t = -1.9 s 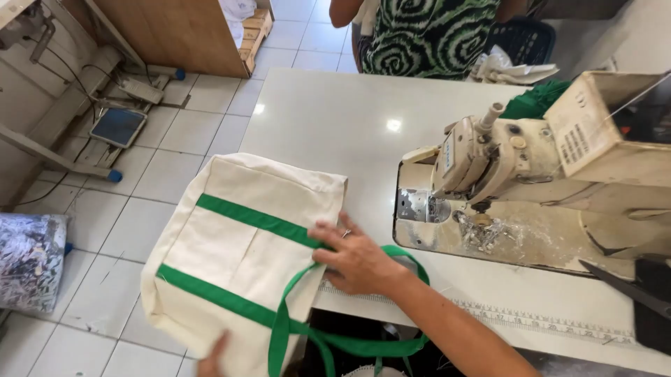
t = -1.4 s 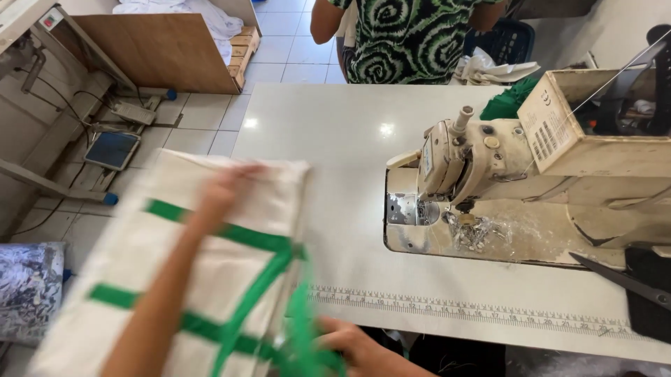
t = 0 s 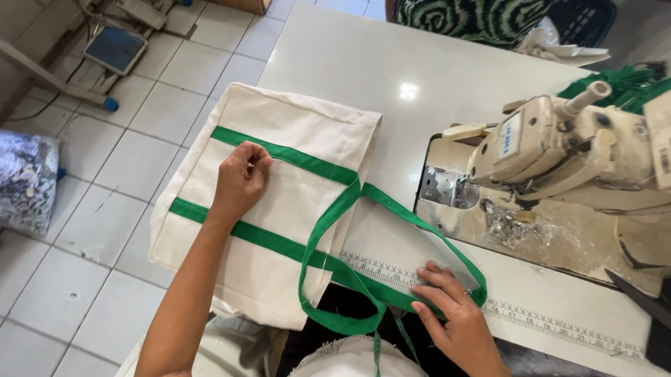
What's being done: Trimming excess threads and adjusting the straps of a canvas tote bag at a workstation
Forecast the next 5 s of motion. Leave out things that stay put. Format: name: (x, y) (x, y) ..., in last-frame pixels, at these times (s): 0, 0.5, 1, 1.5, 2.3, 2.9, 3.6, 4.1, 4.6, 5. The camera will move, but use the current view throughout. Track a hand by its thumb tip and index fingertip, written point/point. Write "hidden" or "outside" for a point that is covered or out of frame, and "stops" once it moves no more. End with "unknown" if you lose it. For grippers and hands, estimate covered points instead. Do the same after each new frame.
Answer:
cream canvas tote bag with green straps: (264, 206) (305, 218) (307, 214) (305, 210) (307, 214) (307, 214) (307, 214) (307, 214) (285, 205) (282, 203)
black scissors: (645, 301) (648, 298) (611, 288) (429, 225) (429, 232) (429, 225) (448, 234) (638, 306) outside outside
left hand: (269, 160)/(265, 165) (338, 205)/(339, 205) (336, 210)/(336, 210) (337, 217)/(337, 216) (247, 197)/(248, 196) (155, 257)/(139, 244) (154, 242)/(149, 246) (394, 264)/(384, 259) (315, 170)/(315, 173) (295, 167)/(301, 172)
right hand: (415, 304)/(410, 288) (631, 306)/(642, 289) (604, 307)/(599, 283) (371, 220)/(382, 216) (369, 211)/(381, 212) (373, 210)/(386, 212) (388, 215)/(402, 220) (628, 308)/(629, 291) (553, 283)/(556, 269) (385, 180)/(379, 166)

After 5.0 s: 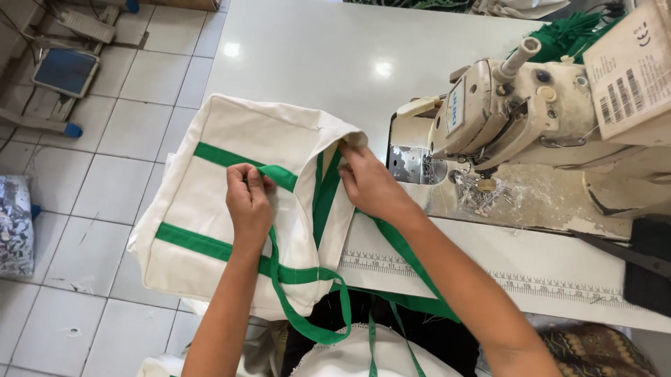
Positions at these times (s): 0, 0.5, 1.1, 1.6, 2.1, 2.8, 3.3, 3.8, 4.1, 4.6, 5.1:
cream canvas tote bag with green straps: (250, 207) (251, 209) (247, 216) (267, 228) (277, 237) (276, 218) (274, 221) (283, 225) (281, 222) (283, 218) (282, 214)
small metal zipper slider: hidden hidden hidden hidden hidden hidden (516, 200) (360, 146) stops
left hand: (251, 170)/(259, 174) (362, 236)/(362, 228) (328, 181)/(333, 150) (324, 168)/(327, 165) (350, 175)/(352, 169) (355, 155)/(351, 165) (346, 152)/(350, 153) (344, 149)/(348, 148) (347, 151)/(349, 151) (351, 152)/(353, 149) (352, 154)/(355, 153)
right hand: (343, 169)/(337, 155) (323, 162)/(327, 161) (328, 173)/(330, 162) (347, 148)/(350, 143) (396, 221)/(396, 200) (501, 204)/(502, 197) (522, 206)/(526, 209) (370, 149)/(370, 137) (366, 153)/(364, 143) (358, 153)/(361, 142) (359, 151)/(361, 141)

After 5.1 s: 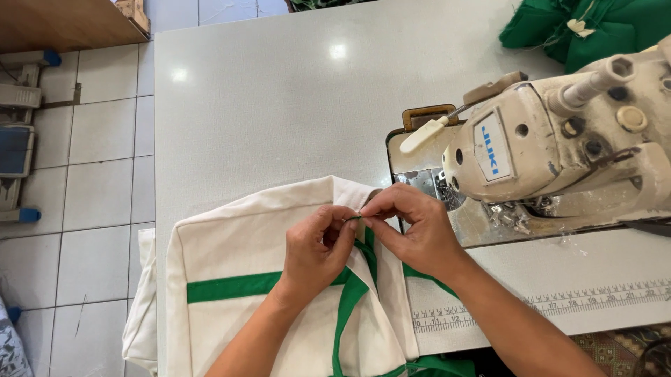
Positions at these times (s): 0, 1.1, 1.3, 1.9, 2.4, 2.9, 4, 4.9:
cream canvas tote bag with green straps: (288, 306) (294, 310) (291, 309) (295, 310) (295, 304) (293, 308) (297, 309) (313, 312)
small metal zipper slider: (359, 216) (360, 220) (338, 208) (349, 216) (355, 219) (353, 215) (338, 207) (353, 241)
left hand: (354, 221)/(356, 219) (350, 221)/(355, 211) (338, 212)/(341, 199) (347, 216)/(343, 200) (352, 216)/(353, 207) (353, 215)/(353, 204) (339, 208)/(333, 201) (343, 235)/(354, 230)
right hand: (362, 220)/(361, 210) (361, 231)/(364, 209) (390, 200)/(381, 190) (370, 231)/(367, 225) (372, 232)/(360, 227) (371, 222)/(367, 220) (367, 215)/(366, 210) (372, 205)/(368, 205)

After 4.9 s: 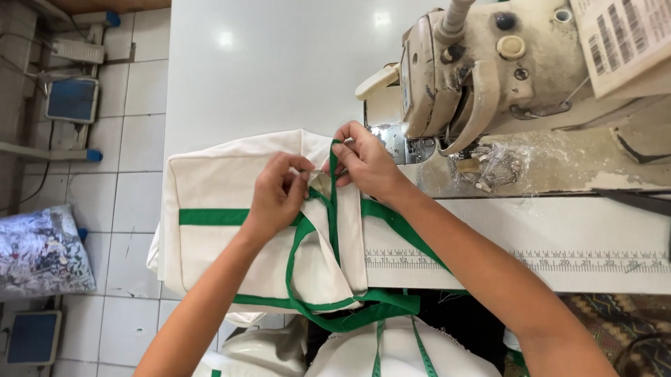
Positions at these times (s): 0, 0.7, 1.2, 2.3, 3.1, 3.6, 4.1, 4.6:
cream canvas tote bag with green straps: (267, 230) (268, 227) (259, 219) stops
small metal zipper slider: (309, 176) (326, 155) (324, 157) (327, 155) stops
left hand: (302, 170)/(310, 166) (324, 150)/(326, 139) (320, 153)/(324, 143) (322, 153)/(328, 140) (324, 153)/(328, 141) (324, 153)/(327, 141) (322, 152)/(329, 145) (328, 156)/(329, 140)

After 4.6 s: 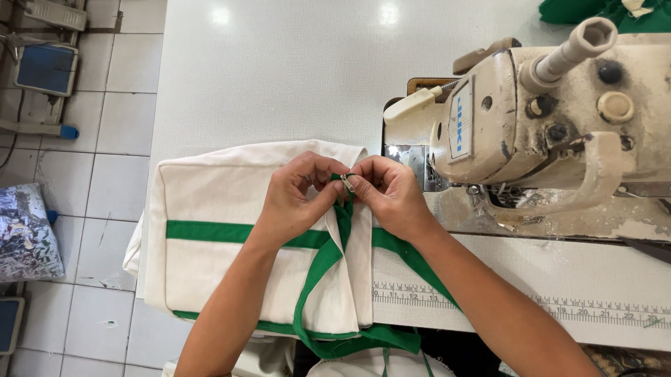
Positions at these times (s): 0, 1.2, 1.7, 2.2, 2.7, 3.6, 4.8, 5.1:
small metal zipper slider: (346, 182) (349, 183) (351, 183) (356, 182) (357, 182) (361, 184) (356, 190) (354, 192)
right hand: (345, 176)/(346, 183) (343, 192)/(348, 176) (344, 188)/(350, 185) (344, 184)/(348, 180) (344, 186)/(346, 185) (348, 185)/(350, 186) (346, 194)/(349, 189) (347, 192)/(349, 189)

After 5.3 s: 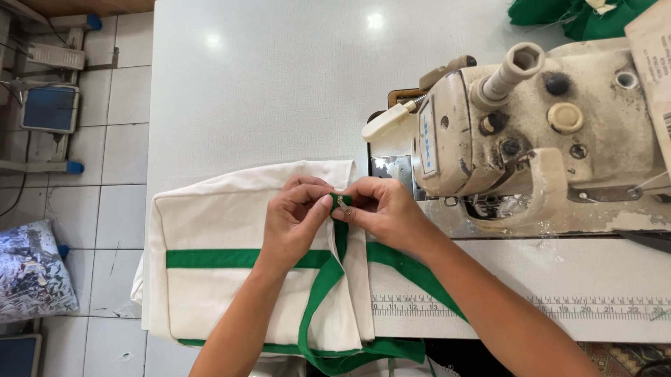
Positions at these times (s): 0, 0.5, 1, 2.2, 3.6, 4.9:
small metal zipper slider: (343, 205) (359, 201) (343, 209) (348, 206) (339, 207) (346, 200)
left hand: (331, 198)/(335, 196) (342, 205)/(338, 195) (337, 204)/(330, 204) (347, 215)/(346, 206) (340, 208)/(339, 208) (343, 204)/(342, 198)
right hand: (336, 214)/(337, 205) (350, 213)/(349, 197) (348, 204)/(338, 198) (346, 204)/(342, 199) (338, 212)/(338, 199) (346, 200)/(343, 196)

